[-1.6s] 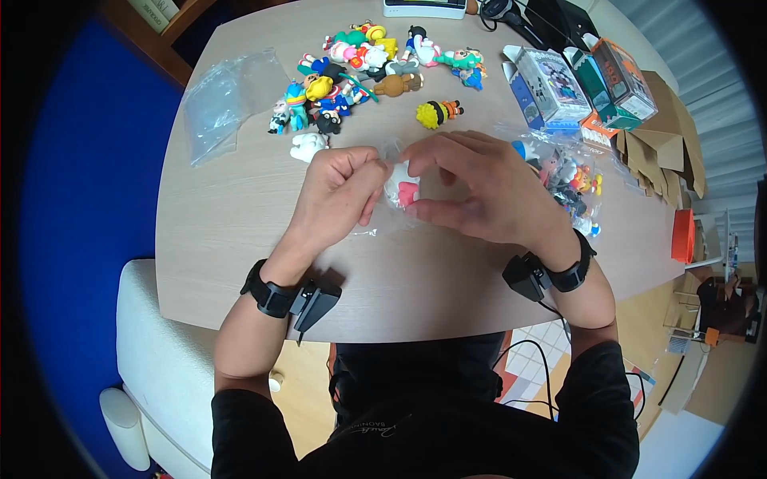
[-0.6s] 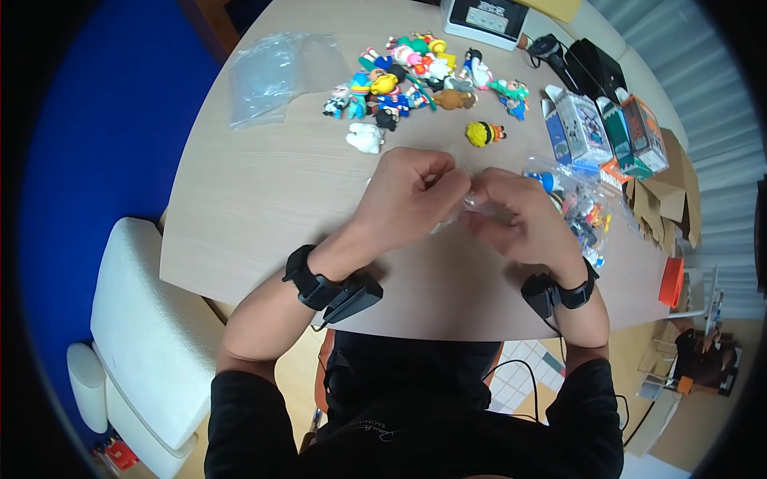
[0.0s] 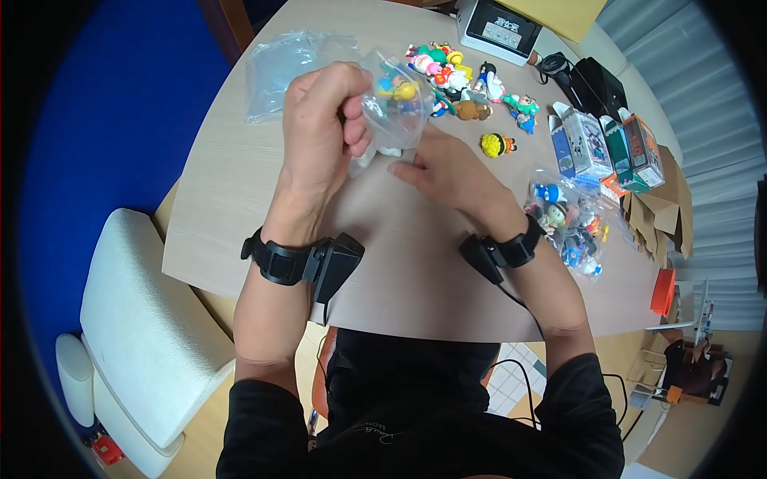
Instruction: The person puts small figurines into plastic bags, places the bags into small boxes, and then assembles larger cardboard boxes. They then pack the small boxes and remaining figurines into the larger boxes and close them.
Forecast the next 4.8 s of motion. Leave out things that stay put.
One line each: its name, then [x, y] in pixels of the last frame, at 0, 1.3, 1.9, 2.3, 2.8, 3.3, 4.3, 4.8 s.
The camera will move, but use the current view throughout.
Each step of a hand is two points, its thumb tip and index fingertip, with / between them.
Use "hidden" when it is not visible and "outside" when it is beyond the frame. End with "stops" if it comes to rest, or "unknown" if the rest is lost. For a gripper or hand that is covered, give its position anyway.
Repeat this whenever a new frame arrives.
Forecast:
clear zip bag: [393, 105] [495, 193] [473, 182] [478, 171] [488, 194] [482, 228] [450, 227] [462, 215]
white and pink Hello Kitty figurine: hidden hidden [455, 198] [461, 195] [477, 232] [453, 256] [455, 246] [459, 243]
white and pink Hello Kitty figurine: [383, 150] [497, 181] [472, 170] [463, 182] [482, 208] [475, 245] [463, 217] [462, 213]
gray-haired figurine in cow-print outfit: [359, 103] [359, 103] [359, 103] [359, 103] [359, 103] [359, 103] [374, 103] [500, 146]
left hand: [360, 71]/[357, 107] [481, 175]/[477, 199] [473, 147]/[471, 177] [460, 131]/[463, 153] [493, 215]/[496, 187] [473, 225]/[466, 213] [464, 192]/[465, 177] [467, 176]/[470, 170]
right hand: [404, 168]/[392, 136] [505, 203]/[514, 165] [504, 190]/[500, 169] [500, 183]/[493, 173] [524, 165]/[514, 171] [503, 134]/[499, 124] [379, 105]/[369, 83] [505, 148]/[509, 130]

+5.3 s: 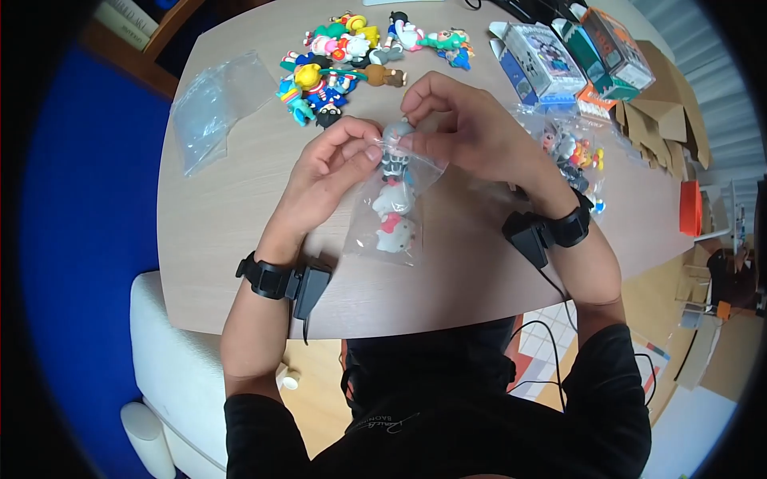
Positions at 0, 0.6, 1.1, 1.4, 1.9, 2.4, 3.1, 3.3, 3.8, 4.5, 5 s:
clear zip bag: [392, 201] [394, 195] [396, 188] [388, 173] [387, 170] [373, 158] [377, 166] [388, 178] [434, 178] [419, 188] [418, 186]
white and pink Hello Kitty figurine: [395, 234] [397, 231] [399, 227] [397, 212] [394, 210] [385, 194] [389, 203] [405, 217] [422, 217] [412, 223] [410, 224]
white and pink Hello Kitty figurine: [393, 200] [399, 199] [397, 195] [393, 184] [390, 184] [373, 174] [384, 181] [396, 198] [421, 195] [417, 194] [414, 194]
gray-haired figurine in cow-print outfit: [397, 150] [404, 161] [399, 169] [390, 157] [381, 154] [360, 145] [373, 158] [388, 171] [432, 170] [418, 163] [417, 163]
bag with blue-white and dark-hatted figurines: [495, 166] [495, 166] [495, 166] [495, 166] [495, 166] [495, 166] [508, 149] [488, 136] [492, 181] [512, 186] [512, 186]
bag of multicolored cartoon figurines: [578, 156] [578, 156] [578, 156] [578, 156] [578, 156] [578, 156] [578, 156] [578, 156] [578, 156] [588, 141] [612, 137]
left hand: [376, 152]/[378, 144] [371, 143]/[374, 130] [364, 136]/[366, 123] [342, 123]/[347, 108] [339, 117]/[357, 117] [311, 106]/[335, 101] [326, 114]/[350, 112] [335, 118]/[367, 115] [414, 105]/[434, 119] [401, 108]/[421, 120] [396, 110]/[415, 117]
right hand: [416, 140]/[409, 115] [410, 148]/[398, 131] [411, 158]/[414, 138] [409, 132]/[411, 119] [406, 131]/[406, 134] [406, 160]/[401, 147] [528, 118]/[536, 127] [520, 111]/[514, 116] [505, 159]/[501, 154] [586, 130]/[591, 96] [618, 125]/[623, 91]

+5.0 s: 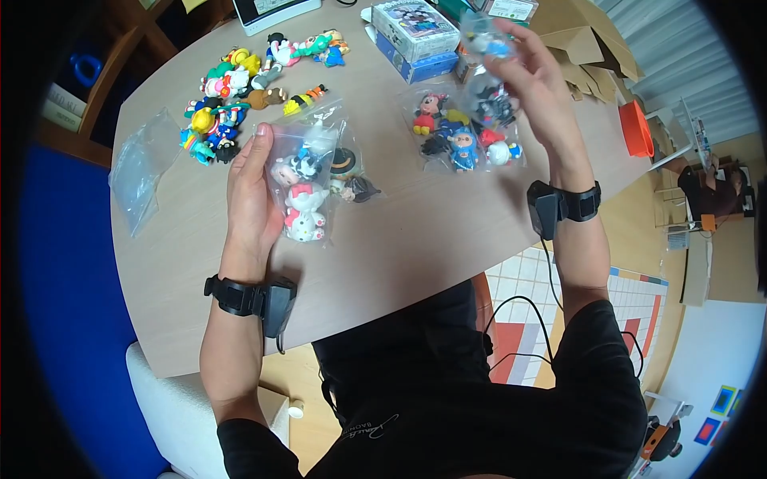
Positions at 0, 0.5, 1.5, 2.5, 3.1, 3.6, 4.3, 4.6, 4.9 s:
clear zip bag: [302, 189] [316, 188] [402, 144] stops
white and pink Hello Kitty figurine: [306, 226] [322, 222] [397, 176] [401, 171] stops
white and pink Hello Kitty figurine: [304, 198] [320, 194] [399, 148] [402, 142] stops
gray-haired figurine in cow-print outfit: [295, 169] [306, 164] [398, 115] stops
bag with blue-white and dark-hatted figurines: [343, 164] [343, 164] [442, 122] [436, 114] stops
bag of multicolored cartoon figurines: [490, 74] [457, 116] [477, 119] stops
stack of empty clear plastic bags: [141, 169] [141, 169] [141, 169] [141, 169] [144, 148] [127, 118] [137, 174] stops
clear zip bag: hidden hidden hidden hidden hidden hidden [234, 159] [218, 166] [213, 161]
left hand: [261, 129]/[282, 128] [275, 119]/[303, 119] [382, 84]/[394, 87] [208, 100]/[208, 91] [149, 155]/[138, 160] [113, 150]/[118, 141] [183, 162]/[170, 162] [239, 184]/[223, 192] [216, 181]/[214, 195]
right hand: [492, 59]/[494, 25] [458, 78]/[466, 40] [464, 76]/[457, 58] [472, 62]/[465, 50] [472, 59]/[468, 46] [488, 49]/[479, 36] [263, 131]/[264, 142] [230, 163]/[236, 169] [254, 136]/[259, 131]

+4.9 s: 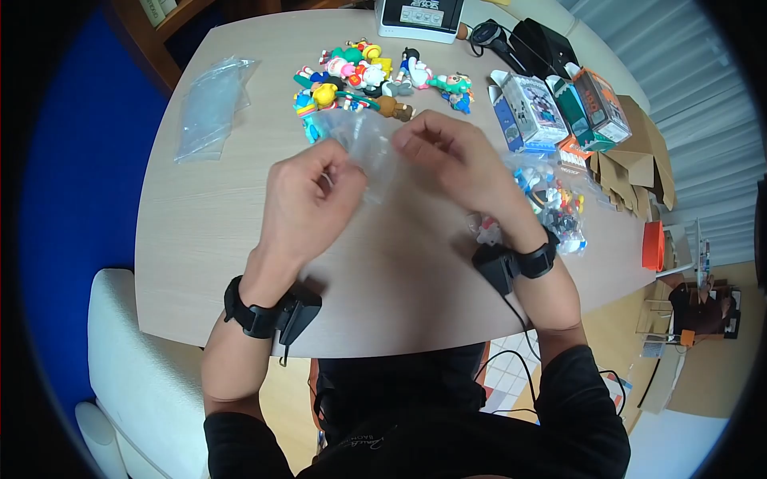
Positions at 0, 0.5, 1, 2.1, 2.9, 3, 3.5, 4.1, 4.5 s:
clear zip bag: [360, 150] [369, 168] [376, 172] [363, 187] [373, 179] [364, 174] [377, 174] [403, 186] [398, 196]
yellow-haired Naruto figurine: [427, 137] [422, 143] [426, 158] hidden [365, 195] [365, 182] [368, 194] [371, 206] [370, 214]
brown-haired figurine: [394, 108] [394, 108] [394, 108] [394, 108] [394, 108] [392, 107] [441, 112] [399, 182] [402, 194]
left hand: [354, 170]/[342, 183] [389, 193]/[371, 206] [391, 185]/[386, 202] [383, 192]/[369, 209] [355, 162]/[355, 190] [343, 152]/[345, 183] [362, 163]/[369, 183] [382, 174]/[391, 167] [383, 172]/[383, 166]
right hand: [406, 148]/[403, 143] [442, 157]/[438, 137] [472, 171]/[462, 138] [391, 194]/[388, 175] [411, 110]/[411, 90] [402, 120]/[405, 103] [460, 127]/[445, 115] [435, 186]/[422, 167] [436, 172]/[427, 165]

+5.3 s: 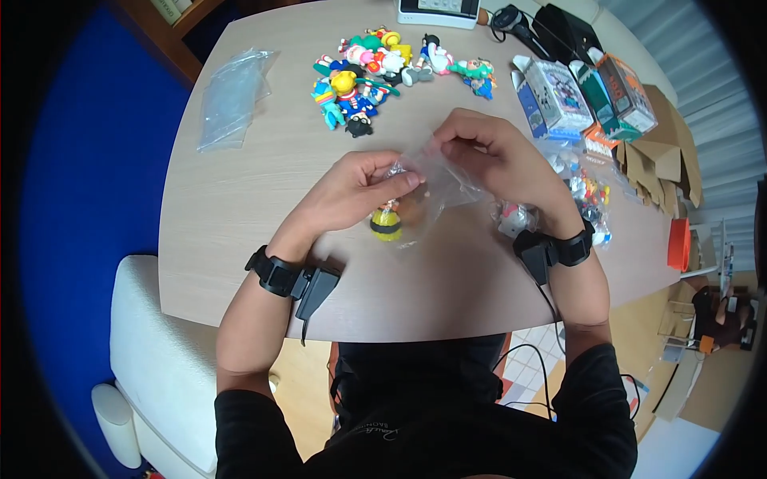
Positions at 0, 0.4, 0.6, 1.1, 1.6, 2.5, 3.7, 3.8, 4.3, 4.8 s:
clear zip bag: [422, 194] [404, 190] [403, 190] [402, 193] [400, 210] [392, 219] [386, 221] [391, 221] [407, 223] [415, 220]
yellow-haired Naruto figurine: [386, 217] [374, 220] [373, 221] [372, 219] [374, 229] [367, 235] [361, 239] [365, 240] [394, 237] [406, 239]
brown-haired figurine: [411, 206] [397, 197] [398, 199] [398, 196] [402, 209] [397, 216] [385, 227] [386, 227] [411, 230] [418, 229]
gray and black rabbit figurine: [415, 75] [417, 76] [417, 77] [434, 94] hidden hidden [435, 110] stops
teal unicorn figurine with rainbow mane: [328, 104] [328, 104] [328, 104] [328, 104] [328, 104] [328, 104] [419, 146] [421, 148] [430, 160] [424, 150]
left hand: [413, 180]/[420, 178] [406, 171]/[412, 174] [405, 171]/[412, 172] [403, 164]/[414, 167] [411, 180]/[419, 178] [415, 184]/[421, 176] [397, 163]/[400, 167] [397, 164]/[400, 168] [396, 162]/[403, 162] [394, 168]/[402, 167]
right hand: [451, 150]/[438, 150] [420, 87]/[412, 61] [416, 90]/[412, 65] [444, 105]/[448, 96] [392, 102]/[381, 84] [362, 110]/[345, 89] [446, 160]/[430, 165] [448, 166]/[431, 169] [458, 177]/[456, 159] [458, 170]/[438, 146]

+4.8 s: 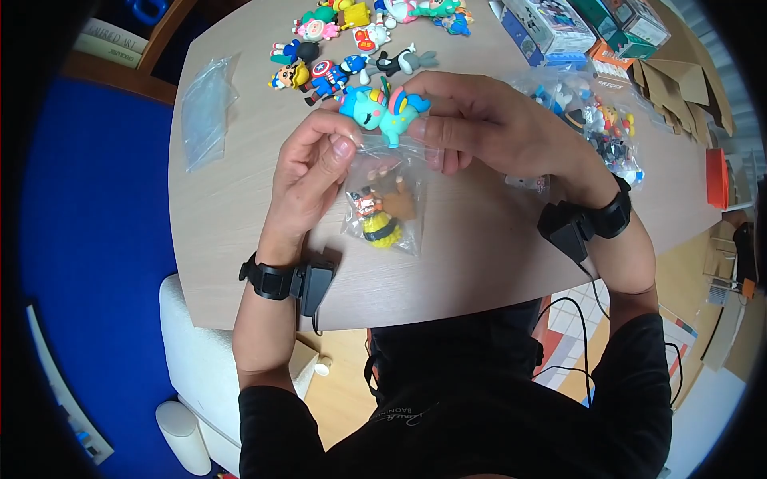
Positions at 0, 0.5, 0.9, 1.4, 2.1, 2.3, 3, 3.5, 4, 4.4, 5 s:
clear zip bag: [383, 195] [384, 191] [398, 196] [399, 196] [400, 201] [407, 200] [386, 187] [385, 186] [386, 182] [393, 175] [381, 168]
yellow-haired Naruto figurine: [376, 219] [375, 219] [390, 219] [391, 223] [392, 226] [399, 226] [379, 221] [379, 221] [377, 217] [378, 213] [382, 209]
brown-haired figurine: [399, 201] [397, 198] [413, 201] [413, 205] [415, 209] [422, 211] [403, 199] stops
teal unicorn figurine with rainbow mane: [383, 111] [385, 107] [402, 125] [409, 130] [408, 147] [411, 160] [387, 155] [385, 162] [385, 177] [395, 168] [381, 145]
left hand: [344, 144]/[355, 139] [331, 139]/[348, 135] [354, 141]/[365, 134] [364, 141]/[369, 135] [357, 140]/[366, 139] [365, 145]/[374, 143] [339, 129]/[351, 119] [334, 125]/[348, 118] [333, 117]/[347, 113] [338, 118]/[359, 106] [324, 113]/[338, 103]
right hand: [420, 126]/[396, 103] [420, 128]/[396, 103] [436, 139]/[420, 117] [452, 133]/[436, 122] [435, 166]/[414, 130] [437, 174]/[410, 128] [423, 155]/[398, 117] [418, 149]/[413, 126] [412, 150]/[418, 142] [408, 140]/[417, 130] [393, 177]/[392, 137]

